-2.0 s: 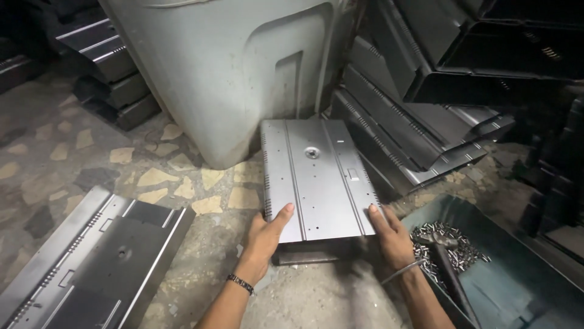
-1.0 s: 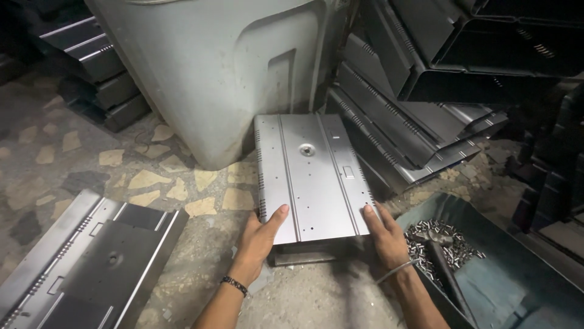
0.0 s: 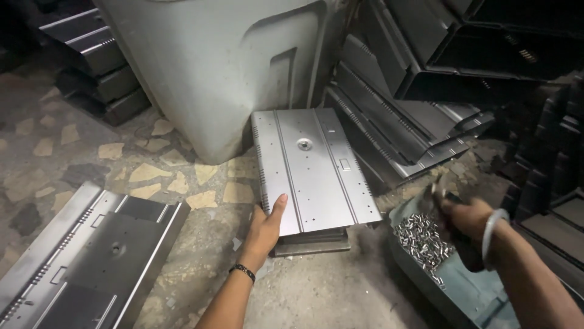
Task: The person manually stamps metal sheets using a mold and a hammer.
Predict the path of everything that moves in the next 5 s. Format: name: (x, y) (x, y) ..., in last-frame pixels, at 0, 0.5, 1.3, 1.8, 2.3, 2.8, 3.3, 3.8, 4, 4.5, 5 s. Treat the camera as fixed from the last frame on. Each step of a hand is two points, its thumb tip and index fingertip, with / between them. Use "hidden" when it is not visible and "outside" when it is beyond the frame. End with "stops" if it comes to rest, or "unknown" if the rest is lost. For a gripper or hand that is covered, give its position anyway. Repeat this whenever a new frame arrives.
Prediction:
hammer with dark handle: (455, 227) (333, 187) (330, 187) (331, 181) (322, 199) (327, 205) (323, 204) (322, 206) (338, 172) (330, 190) (325, 204)
right hand: (441, 205)/(438, 219) (334, 217)/(341, 182) (334, 220)/(335, 186) (332, 221)/(335, 185) (332, 229)/(331, 190) (337, 233)/(336, 193) (333, 227)/(332, 195) (338, 227)/(333, 200) (345, 212)/(349, 175) (337, 227)/(336, 189) (334, 234)/(335, 195)

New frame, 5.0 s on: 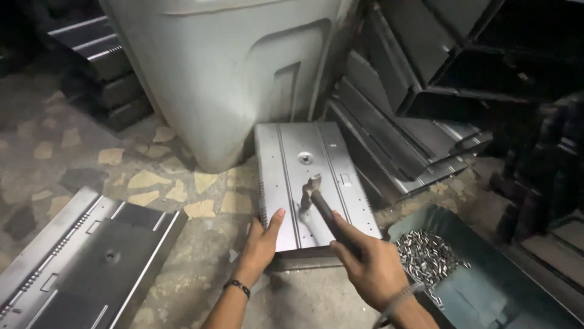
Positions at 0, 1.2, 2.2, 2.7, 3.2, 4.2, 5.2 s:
perforated metal chassis panel: (310, 186) (311, 185) (313, 201) (303, 170) (215, 184) (230, 180) (237, 186)
hammer with dark handle: (327, 215) (442, 265) (438, 271) stops
left hand: (281, 210)/(269, 216) (278, 208)/(273, 217) (284, 233)/(281, 253) (260, 203)/(270, 201) (242, 214)/(277, 205) (262, 224)/(294, 215) (270, 221)/(282, 216)
right hand: (333, 244)/(336, 205) (441, 280)/(448, 270) (337, 230)/(332, 234) (345, 253)/(330, 233) (294, 254)/(283, 244) (402, 229)/(410, 238) (357, 199)/(355, 193)

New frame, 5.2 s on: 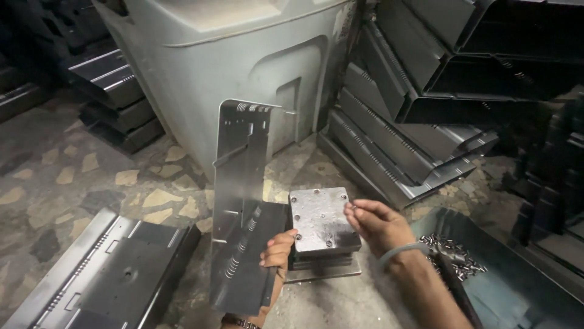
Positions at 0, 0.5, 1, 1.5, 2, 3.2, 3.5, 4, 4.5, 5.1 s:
perforated metal chassis panel: (244, 205) (247, 203) (257, 205) (315, 206) (323, 217) (321, 190) (320, 189) (322, 189) (320, 166) (321, 181)
small metal rivet: (348, 206) (311, 208) (308, 202) hidden hidden hidden hidden hidden hidden hidden
left hand: (277, 237)/(288, 232) (276, 238)/(289, 231) (274, 234)/(279, 234) (256, 215)/(281, 218) (271, 215)/(280, 218) (300, 210)/(291, 219) (298, 210)/(279, 223) (291, 206)/(290, 221) (264, 183)/(267, 192) (278, 203)/(278, 211)
right hand: (362, 210)/(360, 205) (316, 208)/(314, 204) (310, 210)/(309, 200) (379, 259)/(358, 224) (357, 269)/(357, 252) (338, 240)/(336, 245) (338, 240)/(338, 244) (337, 230)/(341, 229) (301, 214)/(306, 206) (324, 239)/(331, 220)

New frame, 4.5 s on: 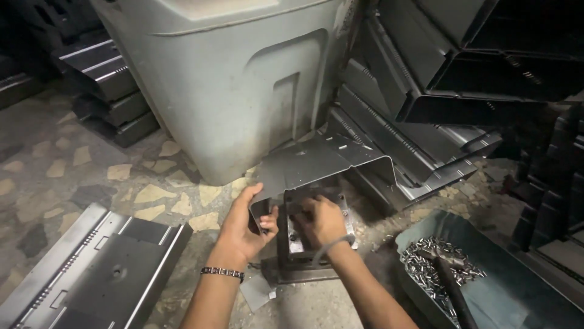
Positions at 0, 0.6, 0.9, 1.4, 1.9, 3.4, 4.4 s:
perforated metal chassis panel: (318, 166) (319, 183) (320, 203) (326, 219) stops
left hand: (259, 184)/(263, 193) (273, 205)/(273, 213) (281, 230)/(276, 239) (290, 246)/(286, 250) stops
right hand: (298, 216)/(303, 208) (321, 244)/(328, 224) (355, 212)/(350, 217) (351, 277)/(357, 251) (350, 278)/(357, 256) (351, 277)/(356, 263) (353, 276)/(355, 258)

